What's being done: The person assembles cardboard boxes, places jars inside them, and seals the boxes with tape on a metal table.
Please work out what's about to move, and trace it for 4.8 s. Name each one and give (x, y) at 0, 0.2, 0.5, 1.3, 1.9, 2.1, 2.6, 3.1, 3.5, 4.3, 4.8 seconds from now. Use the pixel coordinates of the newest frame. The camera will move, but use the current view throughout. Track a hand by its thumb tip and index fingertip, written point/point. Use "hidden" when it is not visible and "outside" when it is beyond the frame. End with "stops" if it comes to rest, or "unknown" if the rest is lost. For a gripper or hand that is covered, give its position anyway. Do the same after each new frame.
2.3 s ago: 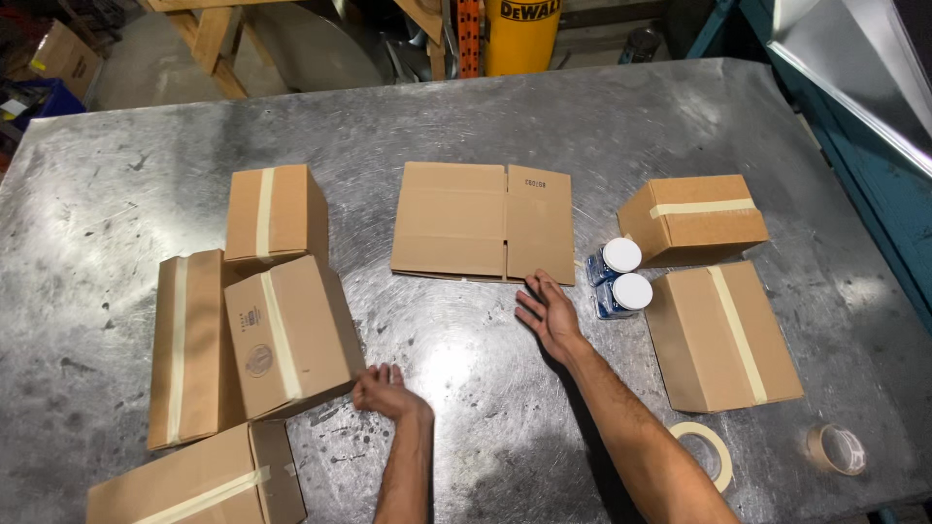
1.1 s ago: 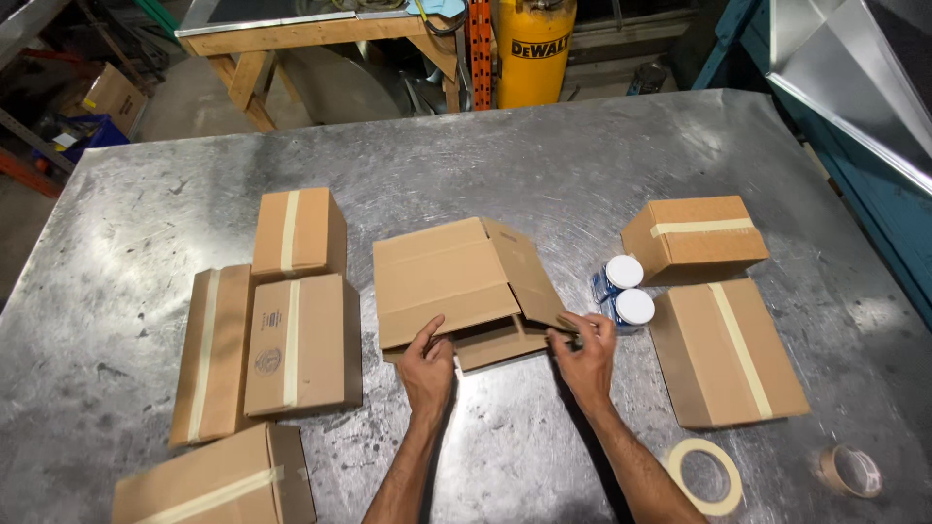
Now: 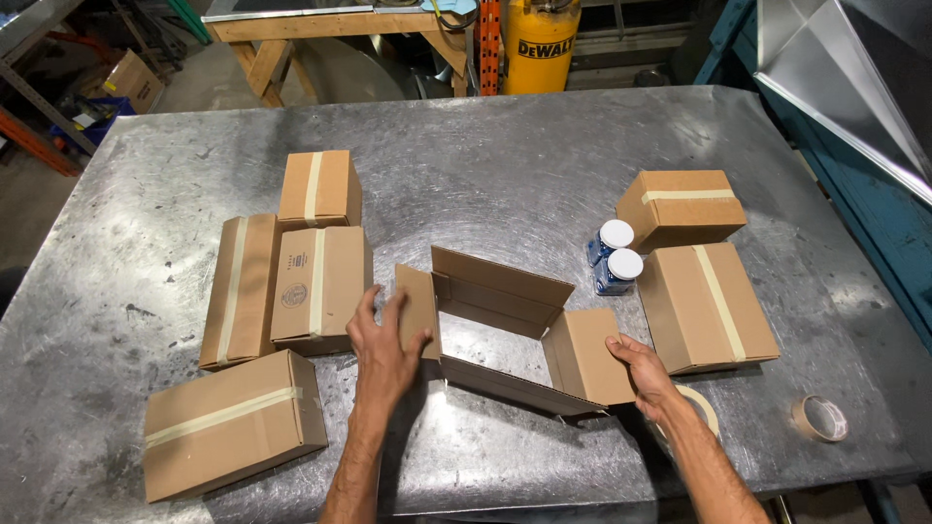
plain cardboard box: (507, 335) (503, 337) (511, 345) (496, 354) (503, 352) (502, 353) (502, 354) (499, 368) (496, 365) (498, 358) (500, 353)
cream masking tape roll: (690, 416) (690, 416) (690, 416) (690, 416) (690, 416) (690, 416) (690, 416) (690, 416) (690, 416) (665, 415) (675, 420)
left hand: (427, 334)/(405, 295) (403, 343)/(390, 300) (402, 365)/(392, 323) (392, 369)/(386, 327) (439, 366)/(445, 338) (438, 370)/(438, 345) (414, 367)/(428, 334) (410, 361)/(437, 332) (435, 360)/(441, 345) (530, 398)/(529, 361) (531, 392)/(530, 357)
right hand: (607, 340)/(596, 335) (611, 338)/(602, 333) (614, 336)/(603, 335) (607, 338)/(618, 337) (570, 351)/(557, 331) (571, 366)/(562, 350) (571, 381)/(574, 371) (562, 381)/(582, 328) (558, 381)/(554, 357) (673, 378)/(671, 368) (692, 451)/(684, 436)

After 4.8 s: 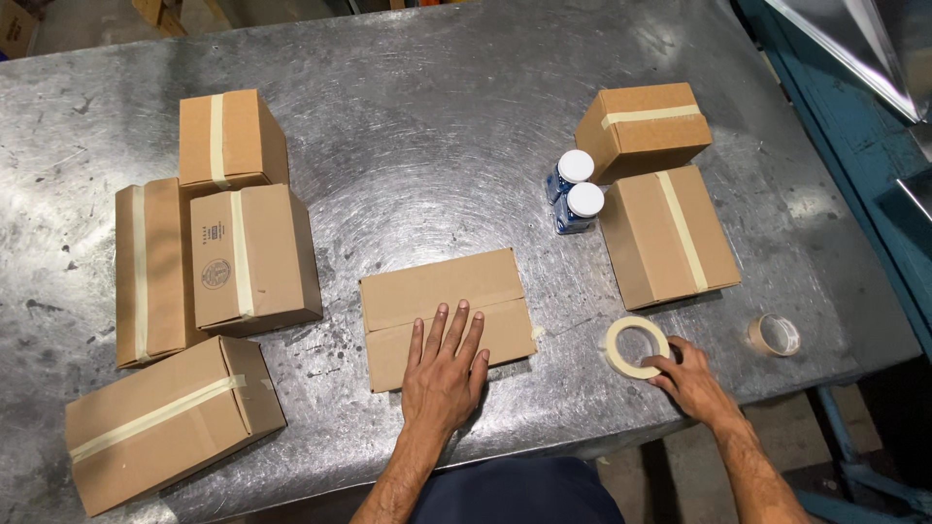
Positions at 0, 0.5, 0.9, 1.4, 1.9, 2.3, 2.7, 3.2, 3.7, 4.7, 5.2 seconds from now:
cream masking tape roll: (636, 346) (602, 280) (563, 227) (515, 233) (503, 229) (495, 234) (491, 228) (492, 240) (484, 241) (483, 250) (475, 277)
left hand: (486, 352)/(482, 315) (484, 354)/(479, 317) (486, 355)/(481, 316) (485, 354)/(480, 317) (487, 355)/(482, 318) (479, 360)/(467, 318) (479, 362)/(464, 318) (472, 364)/(467, 331) (472, 365)/(469, 330) (433, 339)/(438, 327) (422, 287)/(421, 287)
right hand: (652, 379)/(645, 364) (593, 312)/(615, 301) (569, 253)/(582, 228) (534, 253)/(534, 229) (503, 258)/(519, 241) (515, 253)/(519, 234) (505, 252)/(511, 244) (511, 258)/(511, 241) (502, 260)/(501, 256) (488, 275)/(505, 247) (487, 291)/(491, 277)

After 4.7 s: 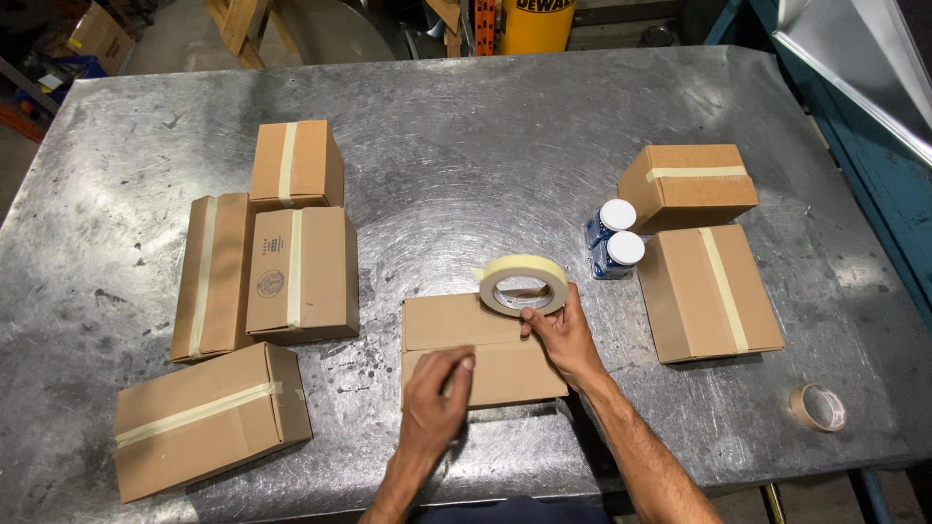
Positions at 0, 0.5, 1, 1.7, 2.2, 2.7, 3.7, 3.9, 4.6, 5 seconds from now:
cream masking tape roll: (523, 285) (512, 311) (510, 308) (484, 334) (479, 339) (477, 344) (480, 333) (488, 333) (566, 333) (598, 338)
left hand: (467, 367)/(472, 356) (461, 315)/(458, 315) (437, 320)/(438, 317) (389, 343)/(393, 346) (393, 349)/(398, 353) (392, 348)/(396, 350) (424, 347)/(421, 342) (425, 348)/(424, 342) stops
right hand: (524, 310)/(542, 284) (522, 326)/(526, 313) (522, 322)/(518, 305) (504, 355)/(509, 336) (508, 349)/(507, 331) (497, 350)/(497, 334) (508, 344)/(507, 322) (515, 344)/(514, 321) (565, 340)/(564, 314) (582, 341)/(576, 328)

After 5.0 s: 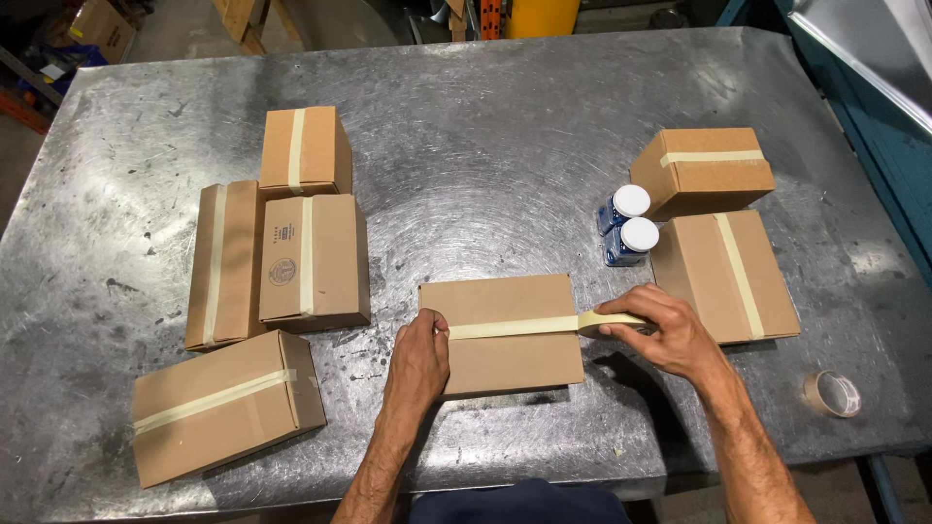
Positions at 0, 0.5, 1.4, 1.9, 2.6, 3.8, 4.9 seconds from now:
left hand: (441, 338)/(444, 331) (446, 340)/(450, 334) (569, 363)/(563, 318) (572, 361)/(580, 321) (493, 368)/(474, 320) (556, 337)/(578, 307) (593, 323)/(589, 324)

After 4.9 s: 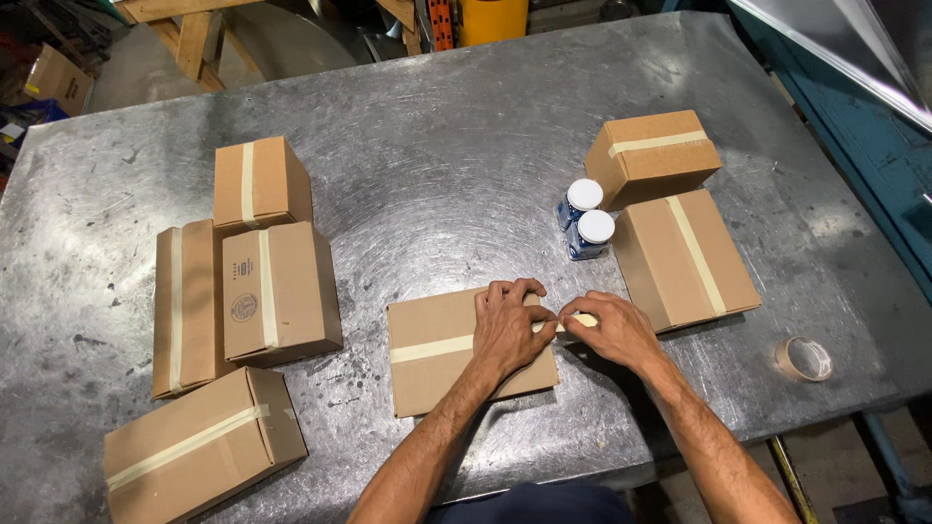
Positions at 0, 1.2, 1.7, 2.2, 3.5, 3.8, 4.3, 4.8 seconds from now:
cream masking tape roll: (588, 323) (635, 362) (645, 372) stops
left hand: (553, 324)/(550, 325) (540, 322)/(548, 291) (551, 330)/(553, 273) (546, 332)/(557, 272) (490, 337)/(438, 291) (415, 348)/(384, 316) (386, 352)/(386, 337) (393, 353)/(406, 357)
right hand: (563, 320)/(563, 317) (606, 377)/(600, 352) (623, 397)/(615, 365) (604, 375)/(603, 347) (609, 367)/(602, 344) (606, 364)/(599, 341) (584, 343)/(581, 329) (552, 333)/(539, 322)

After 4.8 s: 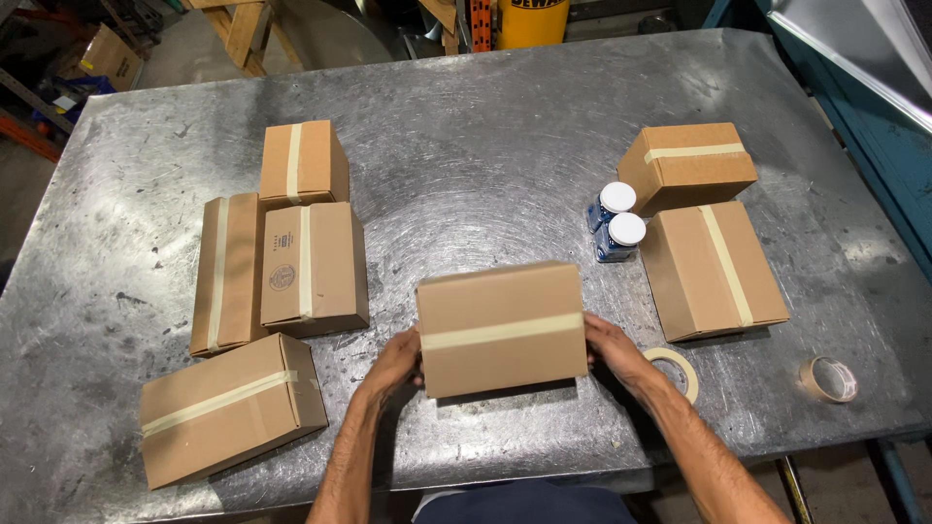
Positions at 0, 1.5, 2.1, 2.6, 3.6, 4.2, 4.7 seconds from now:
plain cardboard box: (502, 330) (501, 340) (500, 329) (498, 348) (506, 354) (512, 364) (509, 360)
left hand: (421, 332)/(432, 339) (422, 357)/(427, 288) (440, 330)/(438, 284) (473, 425)/(453, 333) (481, 252)/(478, 247) (623, 247)/(637, 208) (610, 231)/(612, 190)
right hand: (578, 326)/(565, 315) (589, 340)/(564, 308) (561, 326)/(549, 285) (561, 329)/(548, 288) (603, 319)/(590, 320) (599, 334)/(585, 334) (597, 331)/(584, 332)

